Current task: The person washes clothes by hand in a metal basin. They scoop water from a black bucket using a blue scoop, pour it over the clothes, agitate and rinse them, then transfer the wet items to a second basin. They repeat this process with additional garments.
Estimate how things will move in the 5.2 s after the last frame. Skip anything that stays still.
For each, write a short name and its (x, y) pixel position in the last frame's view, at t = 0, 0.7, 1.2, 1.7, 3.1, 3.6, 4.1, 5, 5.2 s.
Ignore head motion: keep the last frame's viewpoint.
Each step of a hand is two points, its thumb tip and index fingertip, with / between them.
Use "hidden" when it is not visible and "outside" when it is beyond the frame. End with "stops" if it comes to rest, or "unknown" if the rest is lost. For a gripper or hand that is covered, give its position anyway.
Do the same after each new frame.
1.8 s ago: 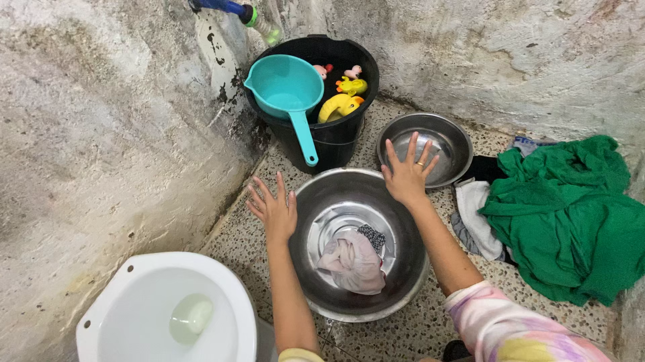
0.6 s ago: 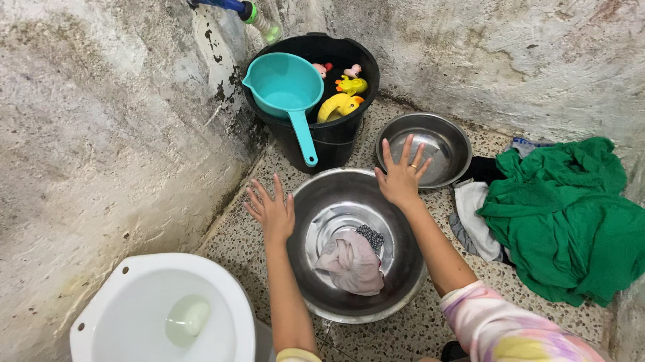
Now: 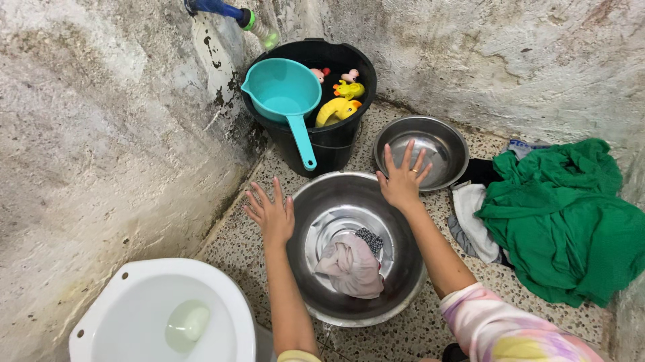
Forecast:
left hand: (290, 197)/(276, 179) (290, 196)/(275, 177) (289, 195)/(273, 177) (284, 191)/(269, 173) (267, 182)/(252, 170) (268, 182)/(254, 170) (270, 182)/(255, 169) (270, 184)/(255, 171) (270, 187)/(255, 175)
right hand: (377, 174)/(386, 146) (377, 173)/(386, 147) (377, 173)/(384, 147) (348, 120)/(369, 87) (220, 13)/outside (214, 11)/outside (214, 7)/outside (235, 20)/outside (295, 109)/(315, 102)

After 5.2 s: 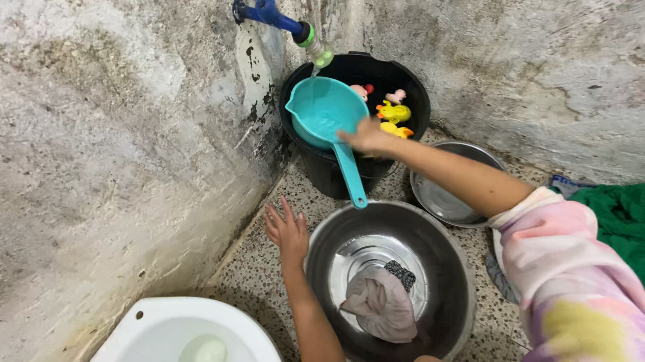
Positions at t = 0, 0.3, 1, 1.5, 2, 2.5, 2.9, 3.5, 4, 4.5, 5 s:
teal plastic water scoop: (328, 114) (326, 117) (345, 98) (339, 104) (341, 100) (399, 132) (396, 242) (405, 273) (408, 264) (409, 244) (407, 222)
pale pink garment: (380, 305) (380, 305) (380, 305) (380, 305) (380, 305) (380, 305) (380, 305) (382, 319) (382, 313) (378, 294) (383, 276)
left hand: (301, 213)/(283, 198) (308, 216)/(290, 198) (308, 215)/(290, 198) (312, 216)/(295, 198) (315, 217)/(297, 197) (333, 230)/(323, 211) (344, 258)/(342, 254) (357, 274)/(352, 267) (372, 281)/(369, 267) (362, 267)/(356, 249) (359, 248)/(350, 228)
right hand: (335, 132)/(354, 124) (334, 151)/(351, 149) (364, 131)/(372, 125) (359, 136)/(370, 121) (361, 128)/(366, 130) (442, 184)/(446, 184) (450, 288)/(448, 278) (445, 307)/(448, 283) (451, 301)/(453, 280) (455, 289)/(457, 274) (467, 267)/(466, 259)

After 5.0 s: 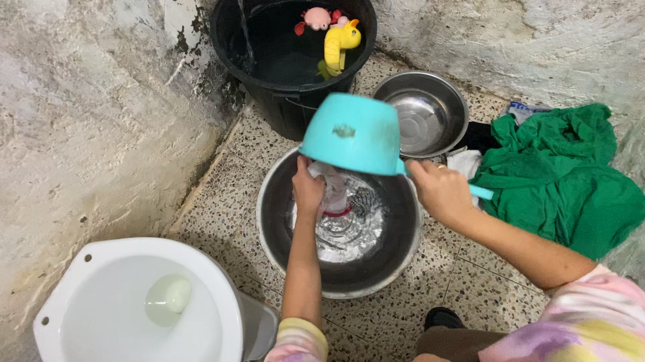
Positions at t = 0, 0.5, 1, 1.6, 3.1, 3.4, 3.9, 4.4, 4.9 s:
teal plastic water scoop: (353, 135) (319, 15) (287, 31) (282, 42) (347, 196) (349, 192) (345, 180) (323, 81) (297, 39)
pale pink garment: (333, 191) (321, 209) (325, 210) (328, 216) (322, 229) (324, 221) (325, 218) (323, 213) (322, 212)
small orange garment: hidden (323, 210) (329, 213) (339, 216) hidden (332, 230) (332, 230) (335, 222) (336, 222)
left hand: (317, 175)/(308, 157) (314, 174)/(325, 180) (314, 175)/(317, 187) (328, 197)/(326, 203) (327, 221)/(311, 199) (325, 222)/(310, 202) (325, 221)/(313, 200) (328, 223)/(304, 201) (325, 215)/(312, 208)
right hand: (413, 175)/(412, 167) (355, 68)/(365, 31) (320, 57)/(319, 48) (309, 69)/(318, 68) (388, 217)/(392, 199) (389, 215)/(391, 199) (397, 209)/(388, 197) (377, 148)/(387, 126) (327, 79)/(337, 63)

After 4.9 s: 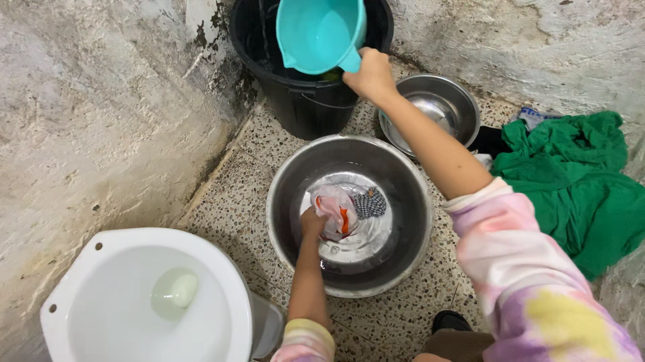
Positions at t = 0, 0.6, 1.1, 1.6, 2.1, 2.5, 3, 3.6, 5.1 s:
teal plastic water scoop: (321, 32) (301, 39) (319, 37) stops
pale pink garment: (331, 209) (325, 193) (326, 175) (324, 175) (327, 198) (329, 225) (328, 222) (339, 233) (342, 231)
small orange garment: (344, 220) (343, 200) (346, 186) (351, 188) (339, 206) (332, 215) (328, 192) (337, 200) (329, 182)
left hand: (333, 213)/(320, 206) (323, 171)/(328, 169) (324, 164)/(326, 150) (330, 169)/(330, 159) (325, 189)/(317, 179) (319, 207)/(319, 200) (319, 210)/(301, 190) (335, 218)/(322, 195) (317, 175)/(331, 173)
right hand: (347, 74)/(357, 59) (332, 74)/(348, 50) (343, 172)/(340, 168) (367, 170)/(367, 167) (347, 186)/(342, 176) (333, 214)/(327, 206) (341, 188)/(340, 185) (350, 211)/(347, 192) (322, 192)/(329, 183)

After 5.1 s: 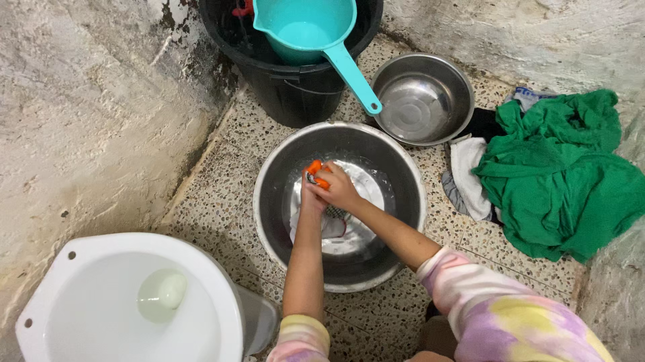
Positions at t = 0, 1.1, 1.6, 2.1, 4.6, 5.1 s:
small orange garment: (317, 175) (332, 188) stops
left hand: (305, 167)/(320, 164) (334, 216)/(310, 182) (339, 218)/(312, 183) stops
right hand: (310, 188)/(317, 178) (238, 44)/(232, 26) unknown

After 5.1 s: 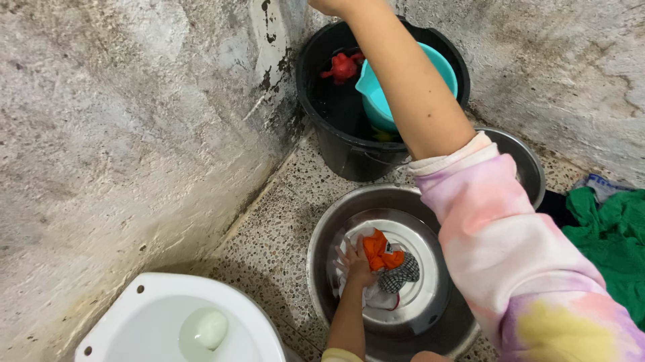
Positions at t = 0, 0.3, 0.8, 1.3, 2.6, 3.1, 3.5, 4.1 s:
pale pink garment: (380, 297) (380, 297) (380, 297) (380, 297) (380, 297) (380, 297) (369, 291) (373, 285)
small orange garment: (381, 251) (381, 251) (381, 251) (369, 264) (376, 246) (382, 238) (385, 268) (369, 233)
left hand: (379, 280)/(358, 235) (379, 281)/(358, 235) (373, 269)/(359, 245) (365, 257)/(354, 242) (362, 230)/(372, 231) (362, 235)/(357, 229) (351, 255)/(353, 246) (367, 252)/(361, 239)

